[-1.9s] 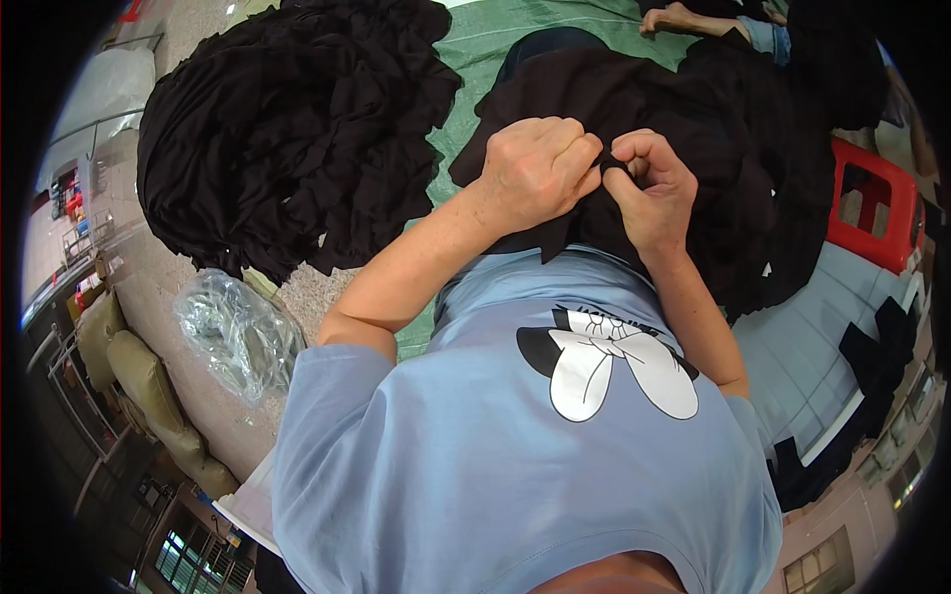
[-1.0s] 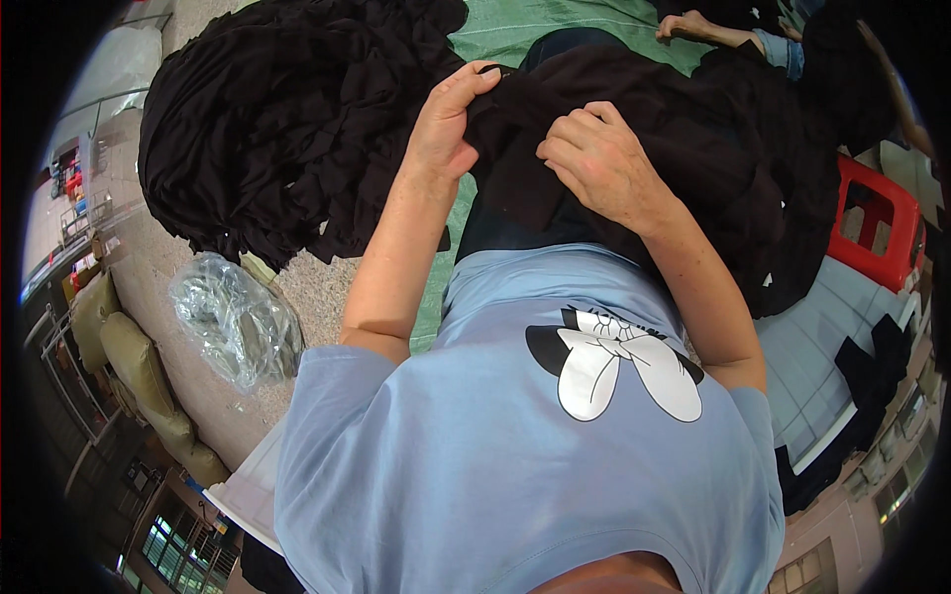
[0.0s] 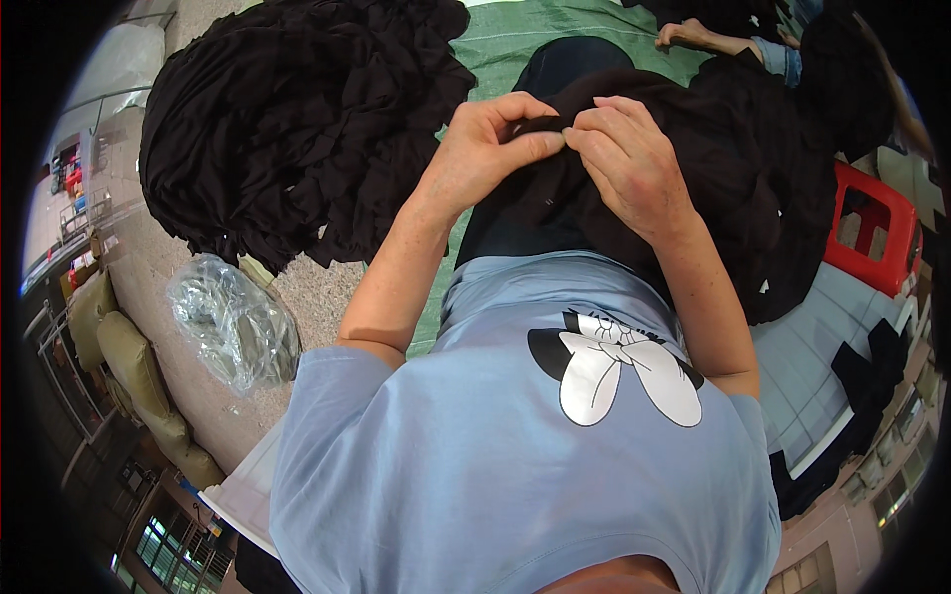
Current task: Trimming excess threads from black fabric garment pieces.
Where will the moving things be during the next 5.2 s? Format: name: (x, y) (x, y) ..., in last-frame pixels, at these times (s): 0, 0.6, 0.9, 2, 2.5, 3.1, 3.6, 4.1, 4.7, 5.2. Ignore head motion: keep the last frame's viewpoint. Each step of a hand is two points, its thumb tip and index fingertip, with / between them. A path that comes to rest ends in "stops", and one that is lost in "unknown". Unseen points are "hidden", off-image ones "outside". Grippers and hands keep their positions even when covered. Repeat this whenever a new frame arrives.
black buttoned garment: (676, 156) (670, 156) (671, 157) (627, 153) (171, 73) (317, 102) hidden hidden hidden hidden
black buttoned garment: hidden hidden hidden hidden hidden (770, 196) (770, 196) (770, 196) (757, 201) (765, 247)
left hand: (554, 144)/(560, 126) (556, 169)/(559, 154) (568, 181)/(563, 167) (552, 161)/(563, 121) unknown
right hand: (582, 148)/(576, 137) (575, 173)/(573, 155) (580, 182)/(585, 169) (642, 146)/(636, 131) (781, 163)/(776, 149) (725, 199)/(767, 212) (644, 172)/(675, 146) (721, 200)/(761, 186) (776, 233)/(779, 212) (693, 361)/(701, 328)

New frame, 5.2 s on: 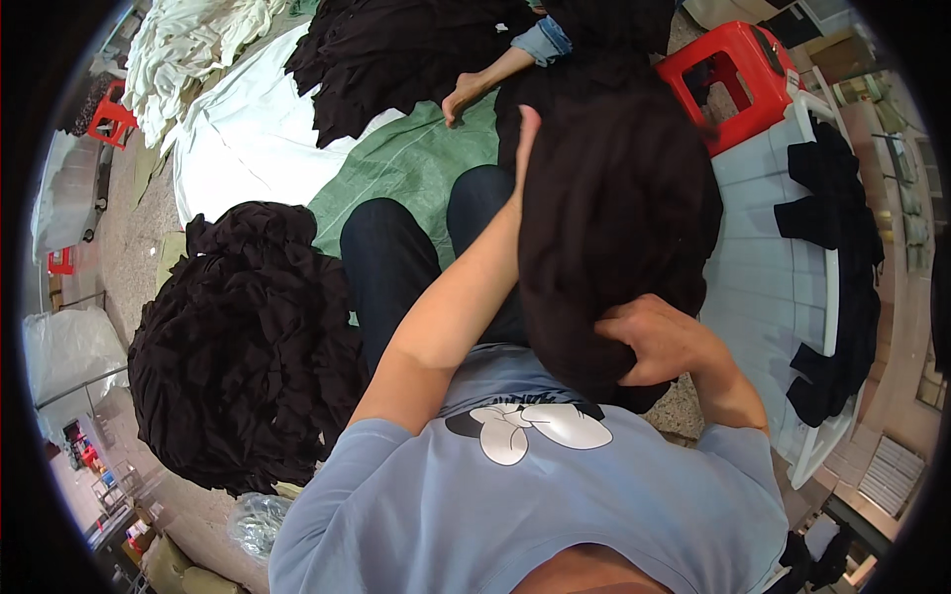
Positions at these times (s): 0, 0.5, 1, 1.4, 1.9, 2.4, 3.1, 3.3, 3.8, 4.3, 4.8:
black buttoned garment: (609, 230) (439, 316) (443, 319) (457, 317) (458, 304) (439, 319) (446, 303) (437, 319) (463, 283) (452, 295) (480, 283)
left hand: (515, 106)/(603, 109) (318, 310)/(352, 281) (279, 280)/(296, 289) (469, 145)/(460, 107) (381, 318)/(372, 306) (399, 427)/(399, 415) (417, 419)/(419, 408) (439, 438)/(436, 423) (461, 322)/(466, 298) (432, 313)/(430, 308) (423, 294)/(413, 285)
right hand: (621, 374)/(608, 343) (647, 322)/(616, 294) (563, 261)/(555, 232) (483, 321)/(493, 291) (513, 255)/(517, 246) (471, 324)/(456, 306) (587, 292)/(561, 269) (512, 337)/(482, 333) (489, 336)/(481, 333) (479, 317)/(461, 318) (450, 309)/(433, 304)

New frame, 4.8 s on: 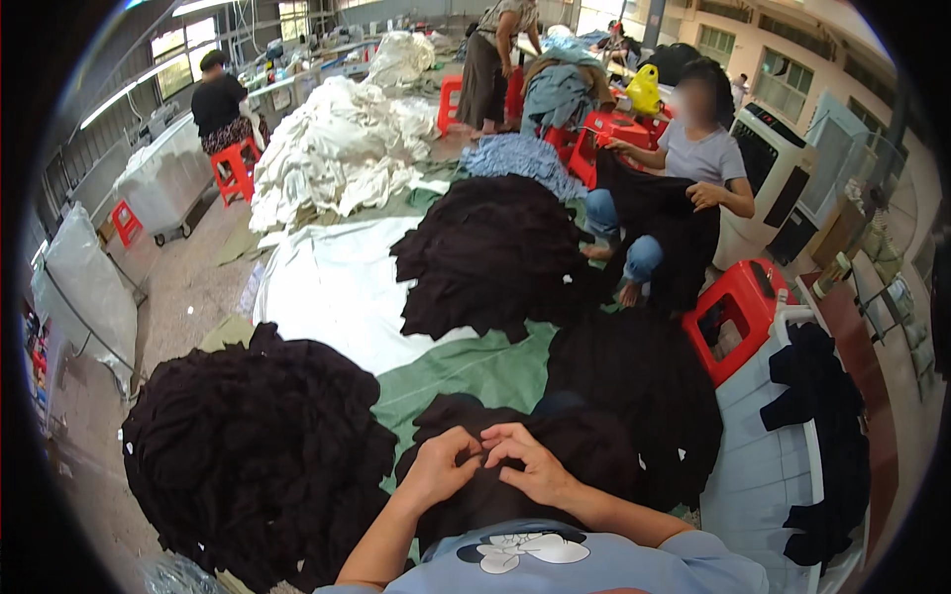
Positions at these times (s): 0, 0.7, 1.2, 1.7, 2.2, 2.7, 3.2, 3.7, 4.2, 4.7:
left hand: (480, 460)/(473, 452) (482, 454)/(486, 452) (488, 468)/(487, 457) (488, 470)/(484, 462) (487, 467)/(485, 458) (475, 466)/(468, 458) (461, 470)/(459, 468) (447, 441)/(448, 440) (454, 454)/(452, 451) (441, 451)/(440, 449)
right hand: (499, 475)/(490, 467) (497, 470)/(492, 466) (500, 466)/(496, 464) (499, 469)/(497, 458) (501, 466)/(502, 456) (512, 452)/(509, 443) (469, 478)/(469, 466) (486, 474)/(475, 469) (480, 499)/(465, 498) (485, 470)/(492, 468)

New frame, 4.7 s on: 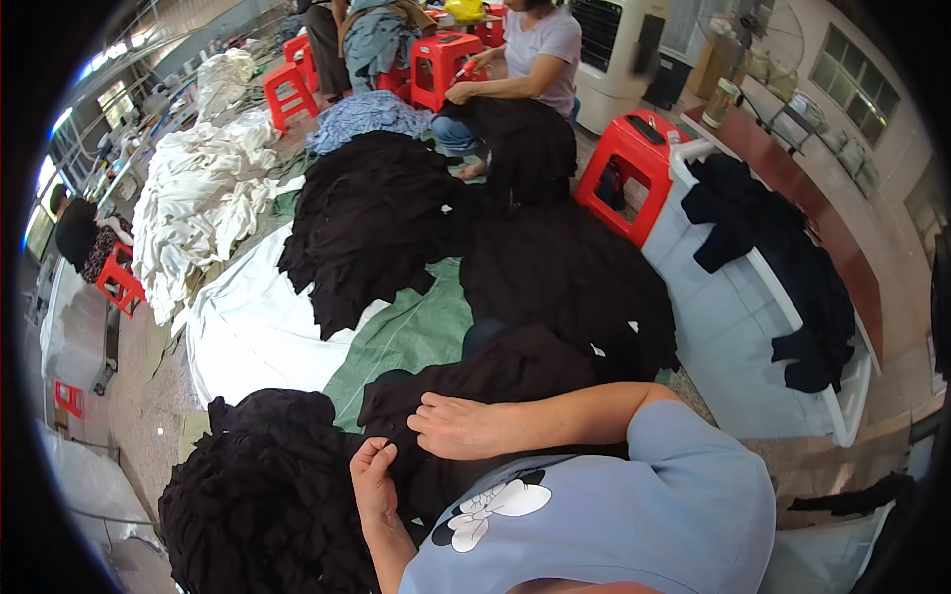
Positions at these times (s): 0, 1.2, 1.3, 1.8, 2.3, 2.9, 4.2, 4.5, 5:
black buttoned garment: (490, 408) (477, 415) (473, 410) (471, 412) (471, 416) (474, 415) (441, 432) stops
left hand: (392, 447)/(390, 446) (410, 474)/(402, 464) (419, 467)/(412, 459) (431, 456)/(424, 452) (424, 446)/(421, 437) (436, 455)/(438, 448) (435, 451)/(427, 440) (439, 449)/(429, 438) (419, 440)/(410, 435)
right hand: (438, 446)/(444, 441) (414, 466)/(415, 463) (428, 458)/(416, 453) (443, 447)/(432, 438) (442, 445)/(434, 433) (454, 452)/(439, 451) (449, 439)/(430, 427) (458, 436)/(445, 427) (455, 421)/(434, 413)

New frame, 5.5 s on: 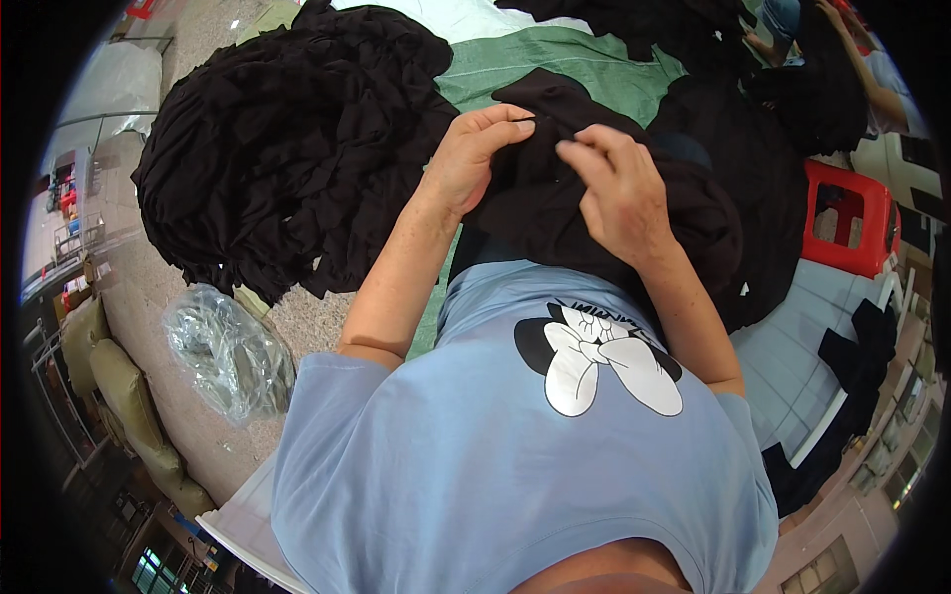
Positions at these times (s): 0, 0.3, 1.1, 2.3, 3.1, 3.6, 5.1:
black buttoned garment: (594, 186) (594, 186) (595, 187) (583, 184) (589, 184) (597, 212) (601, 211)
left hand: (527, 126)/(538, 124) (537, 136)/(541, 130) (556, 186)/(559, 174) (570, 190)/(570, 173) (502, 207)/(478, 212) (540, 120)/(519, 108) (594, 188)/(597, 192)
right hand: (591, 181)/(570, 150) (581, 218)/(570, 203) (581, 203)/(577, 186) (594, 202)/(595, 184) (587, 250)/(596, 237) (565, 307)/(563, 306) (615, 221)/(610, 216)

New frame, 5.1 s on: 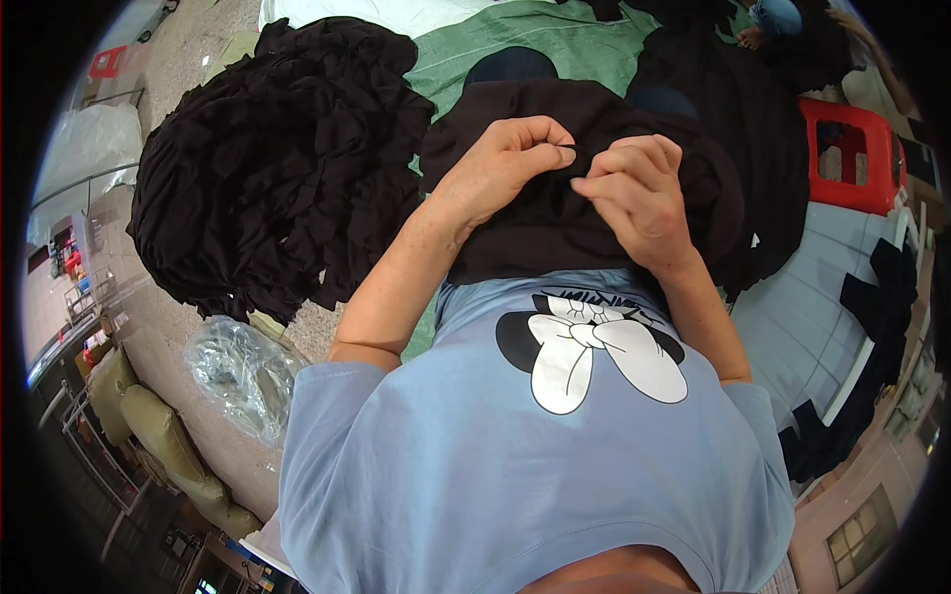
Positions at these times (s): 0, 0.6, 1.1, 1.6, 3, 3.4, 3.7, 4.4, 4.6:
black buttoned garment: (580, 181) (583, 183) (579, 184) (582, 183) (593, 202) (610, 191) (606, 195) (595, 192) (593, 193)
left hand: (568, 158)/(573, 162) (573, 164)/(572, 163) (575, 193)/(573, 175) (578, 183)/(569, 168) (487, 113)/(495, 116) (510, 127)/(513, 126) (506, 135)/(514, 131) (519, 166)/(523, 157) (505, 158)/(512, 156)
right hand: (597, 189)/(588, 185) (592, 180)/(599, 179) (588, 183)/(591, 170) (597, 180)/(601, 166) (564, 166)/(552, 132) (520, 146)/(521, 133) (519, 154)/(526, 146) (523, 174)/(532, 161) (524, 174)/(523, 162)

